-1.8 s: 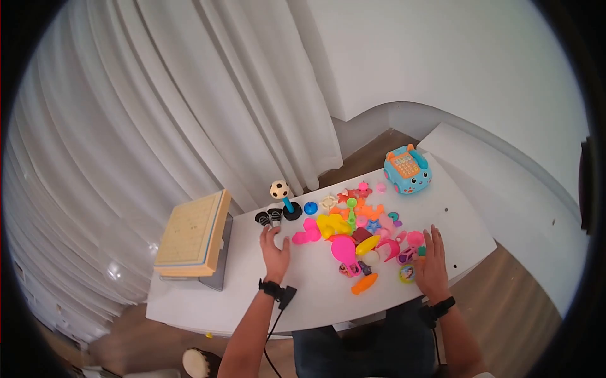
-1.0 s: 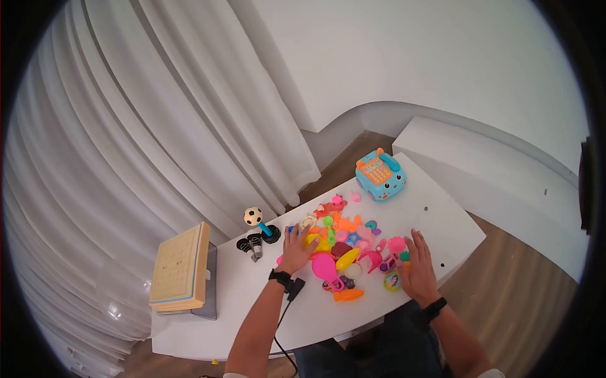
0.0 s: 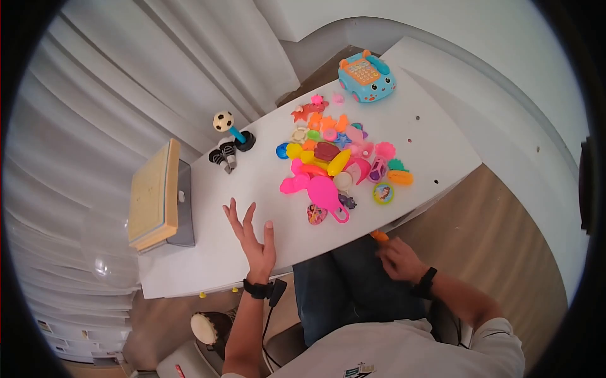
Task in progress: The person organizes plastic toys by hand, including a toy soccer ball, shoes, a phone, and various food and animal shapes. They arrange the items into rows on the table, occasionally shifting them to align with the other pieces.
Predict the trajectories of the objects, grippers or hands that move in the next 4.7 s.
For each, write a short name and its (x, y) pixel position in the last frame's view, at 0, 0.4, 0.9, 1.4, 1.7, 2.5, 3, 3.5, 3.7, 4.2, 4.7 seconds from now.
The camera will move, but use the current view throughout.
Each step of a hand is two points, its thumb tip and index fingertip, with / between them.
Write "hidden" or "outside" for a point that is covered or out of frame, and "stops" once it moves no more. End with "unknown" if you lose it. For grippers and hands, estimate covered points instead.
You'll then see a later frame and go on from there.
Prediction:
orange toy carrot: (380, 236) (402, 251) (416, 261) (442, 241) (454, 230) (495, 186) (395, 133) (335, 135) (342, 136) (348, 130) (354, 124)
red spiky toy: (308, 111) (308, 111) (308, 111) (308, 111) (308, 111) (308, 111) (308, 111) (308, 111) (308, 111) (278, 128) (257, 142)
left hand: (268, 222)/(255, 204) (250, 247)/(236, 230) (280, 236)/(263, 219) (275, 230)/(253, 219) (286, 227)/(267, 218) (287, 229)/(269, 214) (332, 226)/(294, 186) (360, 213)/(322, 171) (358, 214)/(323, 174) stops
right hand: (384, 262)/(378, 247) (385, 234)/(382, 234) (416, 252)/(417, 252) (442, 246)/(449, 248) (419, 211)/(423, 211) (487, 186)/(483, 178) (393, 142)/(391, 123) (346, 135)/(350, 117) (313, 104)/(313, 88) (297, 124)/(295, 119) (352, 110)/(348, 108)

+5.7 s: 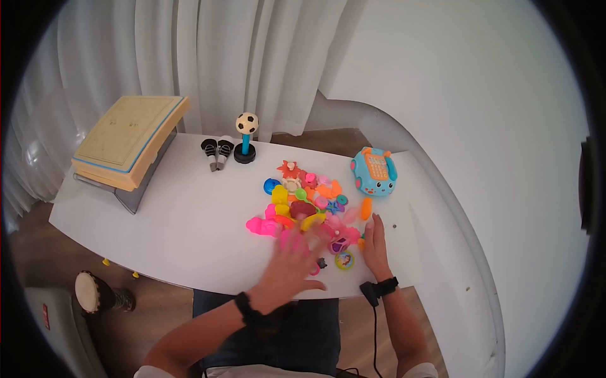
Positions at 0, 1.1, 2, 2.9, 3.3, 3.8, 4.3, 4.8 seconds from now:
pair of small black shoes: (217, 152) (217, 152) (217, 152) (217, 152) (217, 152) (219, 163) (251, 210) (243, 218)
orange toy carrot: (365, 209) (344, 193) stops
pink toy pan: hidden (315, 253) hidden (334, 248) stops
pink sand mold: (262, 226) (274, 233) (273, 243) stops
pink and purple toy car: (339, 245) hidden (354, 236) stops
teal toy leaf: hidden (351, 225) (365, 218) stops
left hand: (322, 288)/(326, 241) (321, 291)/(311, 241) (309, 192)/(304, 180) (249, 206)/(246, 184) (227, 154)/(217, 125) (219, 171)/(222, 151) (252, 222)/(259, 195) (239, 174)/(230, 150)
right hand: (368, 227)/(374, 216) (328, 245)/(354, 224) (304, 269)/(303, 248) (355, 215)/(355, 196) (319, 174)/(325, 162) (320, 180)/(318, 177) (364, 166)/(393, 149) (365, 180)/(402, 172)

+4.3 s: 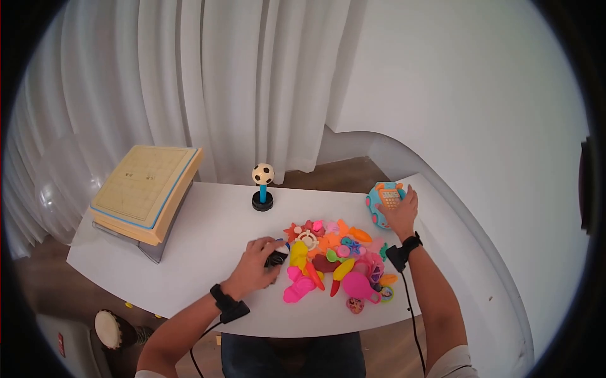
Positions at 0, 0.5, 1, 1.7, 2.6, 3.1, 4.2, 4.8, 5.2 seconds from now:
toy soccer ball on stand: (262, 188) (262, 188) (259, 195) (230, 223) (230, 223) (230, 223) (228, 222) (238, 194) (239, 192)
pair of small black shoes: (276, 258) (269, 265) (269, 265) (269, 265) (320, 271) (336, 271) (328, 277) stops
blue toy phone car: (386, 203) (388, 207) (392, 219) stops
pink toy pan: (357, 285) (357, 285) (357, 285) (357, 285) (369, 279) (381, 273) stops
pink sand mold: (298, 287) (298, 287) (298, 287) (298, 287) (328, 302) (348, 302) stops
left hand: (278, 269)/(283, 244) (261, 224)/(250, 202) (268, 215)/(262, 198) (244, 271)/(233, 252) (342, 290)/(336, 258) (361, 290)/(350, 257) (241, 245)/(220, 219) (247, 217)/(228, 190) (250, 216)/(226, 189)
right hand: (379, 203)/(406, 182) (381, 215)/(416, 201) (404, 234)/(428, 218) (388, 261)/(389, 251) (364, 296)/(380, 271) (379, 287)/(395, 265) (401, 292)/(409, 279) (397, 291)/(404, 279) (394, 289)/(401, 278)

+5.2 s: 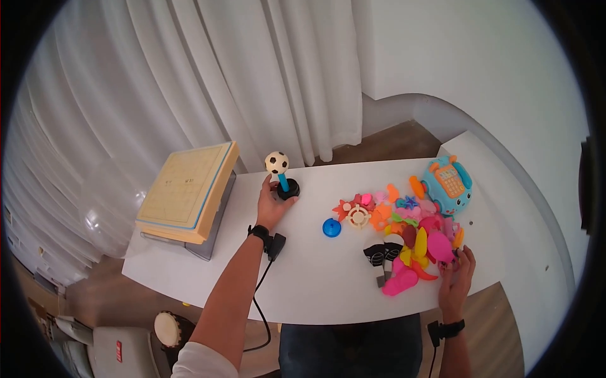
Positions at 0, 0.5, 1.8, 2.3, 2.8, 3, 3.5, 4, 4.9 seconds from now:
orange toy carrot: (417, 187) (417, 187) (417, 187) (410, 179) (334, 275) (365, 277) (445, 221) (450, 225) (450, 225)
pink toy pan: (439, 247) (439, 247) (439, 247) (439, 247) (439, 247) (439, 247) (439, 247) (442, 245) (459, 250)
right hand: (452, 264)/(459, 251) (447, 266)/(455, 251) (414, 190)/(410, 173) (409, 187)/(409, 170) (334, 286)/(324, 264) (362, 289)/(358, 266) (443, 235)/(447, 217) (438, 252)/(444, 230) (484, 245)/(487, 230)

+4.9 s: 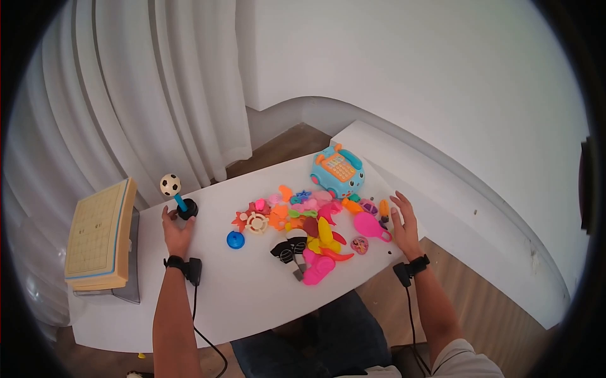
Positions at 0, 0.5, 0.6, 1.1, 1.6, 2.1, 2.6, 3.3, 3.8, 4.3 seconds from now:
pair of small black shoes: (291, 253) (291, 253) (291, 253) (291, 253) (280, 262) (276, 265) (276, 265) (276, 265) (276, 265) (271, 264)
left hand: (191, 219)/(166, 206) (168, 216)/(155, 211) (167, 224)/(152, 217) (297, 252)/(292, 230) (286, 270)/(290, 247) (196, 218)/(161, 204) (197, 214)/(160, 205) (292, 291)/(262, 253) (291, 289)/(251, 252) (290, 287)/(246, 251)
right hand: (390, 212)/(389, 199) (405, 215)/(400, 210) (409, 214)/(402, 210) (407, 214)/(401, 209) (405, 214)/(401, 209) (406, 214)/(401, 209) (404, 213)/(400, 209) (405, 213)/(401, 208) (293, 266)/(283, 244) (271, 265)/(261, 246)

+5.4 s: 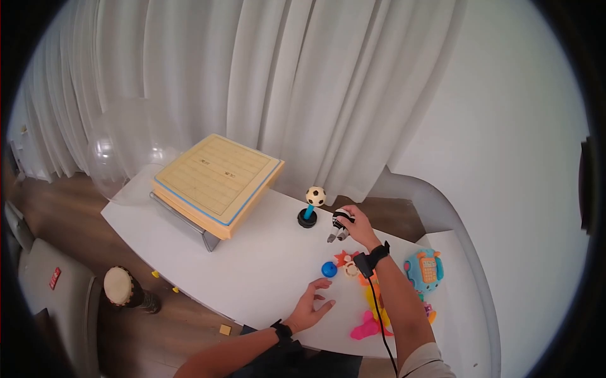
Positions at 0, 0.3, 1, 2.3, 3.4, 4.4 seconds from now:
pair of small black shoes: (341, 224) (327, 228) stops
blue spinning top: (329, 269) (329, 269) (329, 269) (329, 269) (307, 289) hidden
red spiky toy: (345, 258) (345, 258) (345, 258) (339, 262) (335, 290) (335, 290)
left hand: (333, 303)/(326, 282) (333, 304)/(329, 281) (335, 305)/(330, 283) (331, 305)/(326, 279) (323, 312)/(323, 278) unknown
right hand: (338, 218)/(343, 208) (323, 221)/(327, 211) (335, 223)/(340, 212) (335, 265)/(338, 255) (358, 271)/(361, 265) (368, 307)/(368, 295)

